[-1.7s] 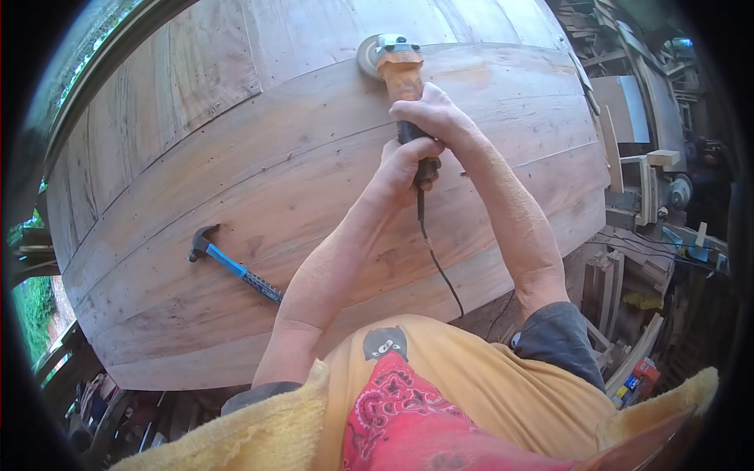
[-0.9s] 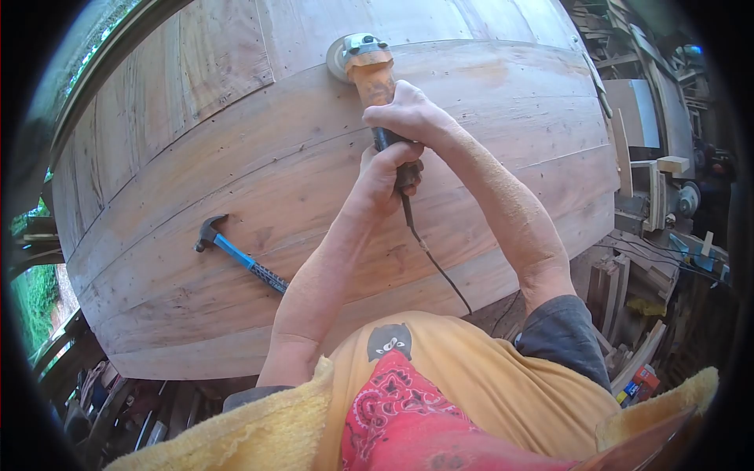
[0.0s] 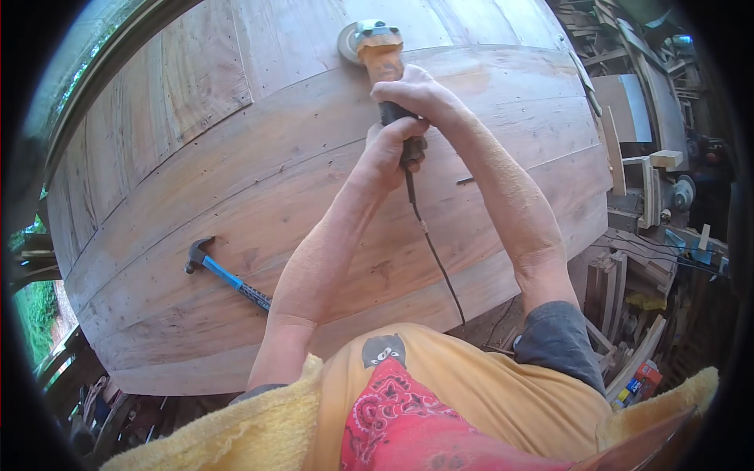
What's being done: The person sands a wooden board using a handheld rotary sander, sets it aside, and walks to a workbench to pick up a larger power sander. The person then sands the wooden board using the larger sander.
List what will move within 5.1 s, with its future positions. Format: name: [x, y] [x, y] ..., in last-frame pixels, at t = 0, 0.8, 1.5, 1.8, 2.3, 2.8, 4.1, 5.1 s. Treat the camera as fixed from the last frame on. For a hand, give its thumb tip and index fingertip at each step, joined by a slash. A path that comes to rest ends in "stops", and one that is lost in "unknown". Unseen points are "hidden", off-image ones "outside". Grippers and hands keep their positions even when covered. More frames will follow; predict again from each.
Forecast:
orange and black rotary sander: [386, 78] [446, 57] [432, 65] [452, 48] [361, 61] [443, 43] [308, 77] [347, 119]
left hand: [424, 122]/[421, 125] [449, 83]/[459, 103] [438, 85]/[449, 110] [459, 68]/[469, 93] [372, 85]/[402, 99] [447, 58]/[460, 85] [307, 96]/[340, 115] [355, 149]/[383, 172]
right hand: [375, 90]/[390, 97] [429, 65]/[447, 78] [417, 72]/[433, 77] [441, 55]/[455, 64] [355, 80]/[372, 79] [433, 49]/[444, 57] [294, 91]/[313, 85] [336, 135]/[356, 130]

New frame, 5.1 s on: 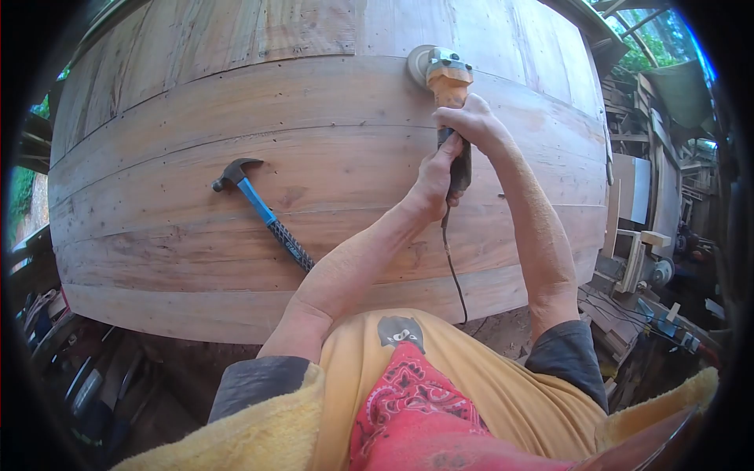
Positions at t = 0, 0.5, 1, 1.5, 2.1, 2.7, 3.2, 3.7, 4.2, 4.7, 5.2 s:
orange and black rotary sander: [450, 106] [467, 111] [421, 103] [430, 103] [462, 83] [457, 83] [495, 87] [449, 83] [423, 68] [453, 68] [434, 67]
left hand: [451, 132]/[461, 160] [469, 134]/[477, 163] [427, 129]/[443, 159] [436, 129]/[448, 159] [460, 101]/[470, 130] [453, 99]/[465, 129] [493, 102]/[496, 131] [446, 104]/[457, 133] [421, 88]/[435, 115] [450, 81]/[461, 110] [437, 85]/[451, 115]
right hand: [438, 114]/[447, 118] [455, 117]/[463, 123] [408, 116]/[421, 121] [418, 114]/[428, 118] [449, 84]/[453, 91] [444, 86]/[451, 96] [485, 88]/[486, 96] [435, 88]/[441, 95] [405, 75]/[415, 82] [437, 67]/[452, 77] [422, 74]/[428, 78]

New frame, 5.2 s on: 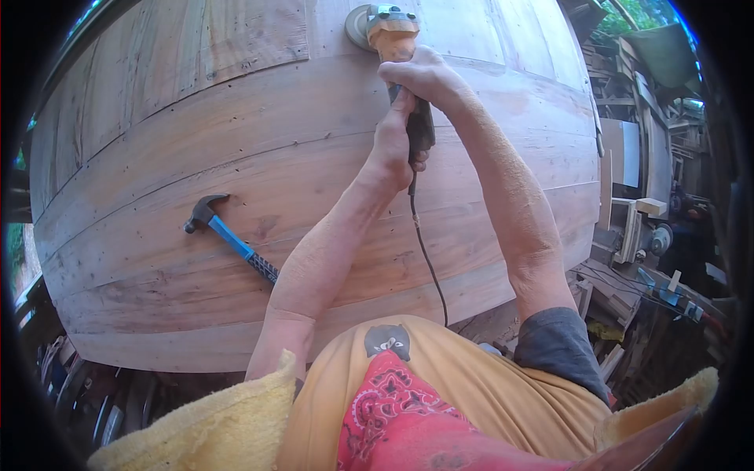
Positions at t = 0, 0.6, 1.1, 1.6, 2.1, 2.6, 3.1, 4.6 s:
orange and black rotary sander: [398, 62] [527, 87] [371, 68] [376, 94] [368, 98] [465, 96] [460, 97] [525, 71]
left hand: [403, 84]/[423, 115] [526, 101]/[526, 131] [373, 92]/[398, 123] [384, 125]/[406, 152] [373, 127]/[399, 156] [463, 120]/[471, 153] [461, 116]/[477, 145] [521, 82]/[522, 109]
right hand: [385, 72]/[394, 73] [518, 83]/[520, 94] [356, 80]/[375, 81] [367, 108]/[387, 110] [357, 112]/[375, 114] [453, 97]/[458, 107] [446, 100]/[452, 110] [515, 67]/[511, 74]

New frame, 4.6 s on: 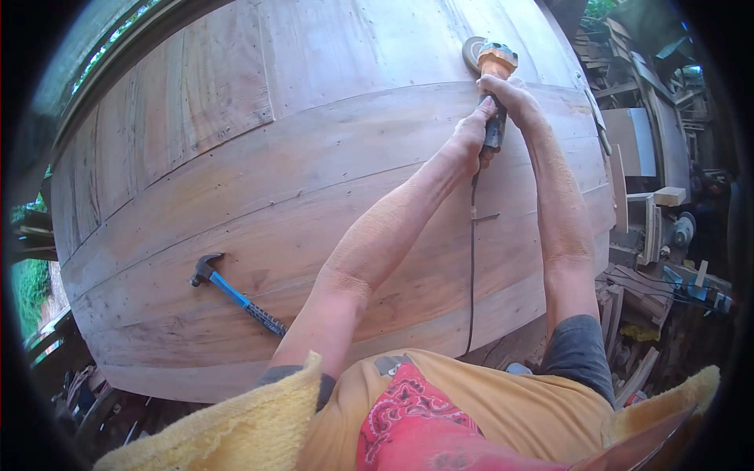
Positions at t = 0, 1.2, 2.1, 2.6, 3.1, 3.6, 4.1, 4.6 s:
orange and black rotary sander: [494, 84] [484, 78] [444, 78] [412, 78] [296, 103] [474, 83] [377, 79] [341, 86]
left hand: [490, 98]/[496, 128] [477, 97]/[485, 126] [436, 102]/[450, 132] [404, 100]/[420, 127] [287, 135]/[321, 154] [468, 103]/[477, 132] [369, 102]/[392, 130] [336, 115]/[365, 137]
right hand: [480, 83]/[483, 90] [470, 77]/[475, 89] [428, 82]/[442, 91] [396, 79]/[408, 85] [277, 118]/[302, 110] [463, 83]/[467, 90] [360, 83]/[381, 84] [324, 96]/[348, 97]

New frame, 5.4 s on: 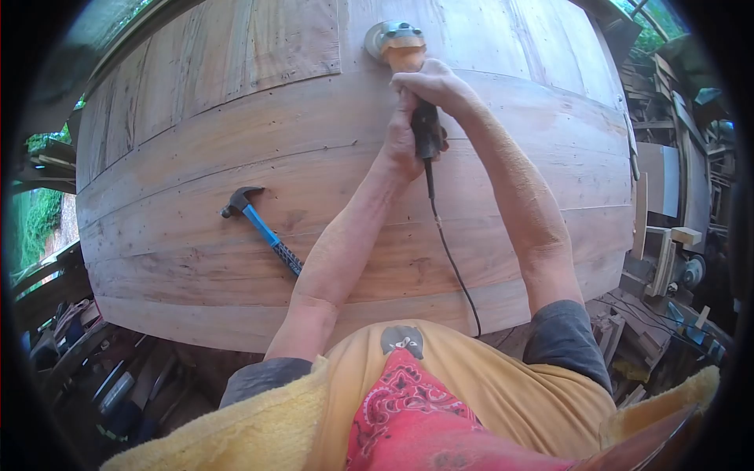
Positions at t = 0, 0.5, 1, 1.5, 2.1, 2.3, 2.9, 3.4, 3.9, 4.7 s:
orange and black rotary sander: [410, 77] [431, 110] [411, 107] [474, 93] [391, 143] [471, 137] [392, 150] [325, 190] [273, 261] [182, 287]
blue-handled claw hammer: [266, 232] [266, 232] [266, 232] [266, 232] [266, 232] [266, 232] [266, 232] [266, 232] [294, 247] [373, 239]
left hand: [400, 88]/[433, 113] [420, 125]/[451, 150] [400, 119]/[433, 142] [466, 102]/[486, 133] [374, 161]/[410, 181] [460, 148]/[480, 177] [374, 167]/[406, 185] [331, 226]/[352, 233] [298, 321]/[320, 286] [207, 334]/[222, 305]
right hand: [392, 83]/[407, 88] [417, 115]/[429, 125] [397, 108]/[409, 116] [465, 91]/[469, 101] [375, 146]/[382, 150] [459, 134]/[464, 146] [373, 153]/[386, 161] [327, 190]/[337, 191] [310, 249]/[329, 223] [366, 244]/[382, 237]

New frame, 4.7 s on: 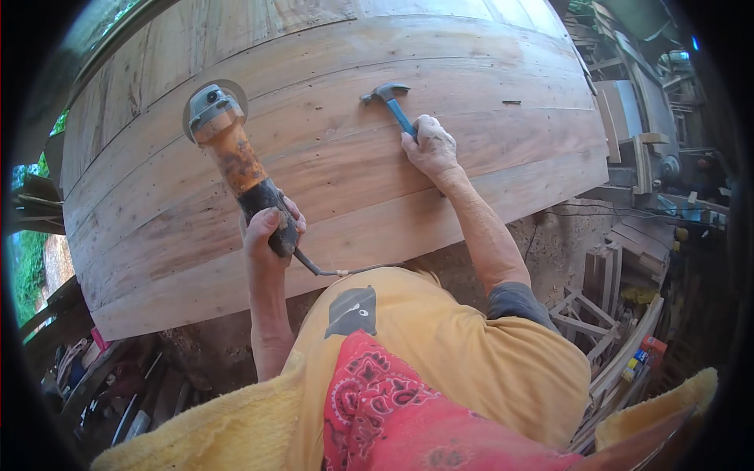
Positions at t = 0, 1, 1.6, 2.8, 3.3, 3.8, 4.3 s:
orange and black rotary sander: [238, 162] [483, 118] [506, 91] [491, 78] [480, 74] [503, 73] [452, 75]
blue-handled claw hammer: [410, 132] [546, 107] [552, 108] stops
left hand: [269, 211]/[280, 190] [503, 164]/[492, 162] [521, 119]/[519, 123] [512, 90]/[506, 91] [502, 83]/[491, 83] [521, 86]/[514, 87] [470, 80]/[462, 84]
right hand: [404, 136]/[417, 130] [542, 106]/[550, 105] [517, 130]/[510, 126] [508, 125]/[501, 118] [489, 122]/[483, 115] [509, 115]/[503, 109] [472, 119]/[460, 113]

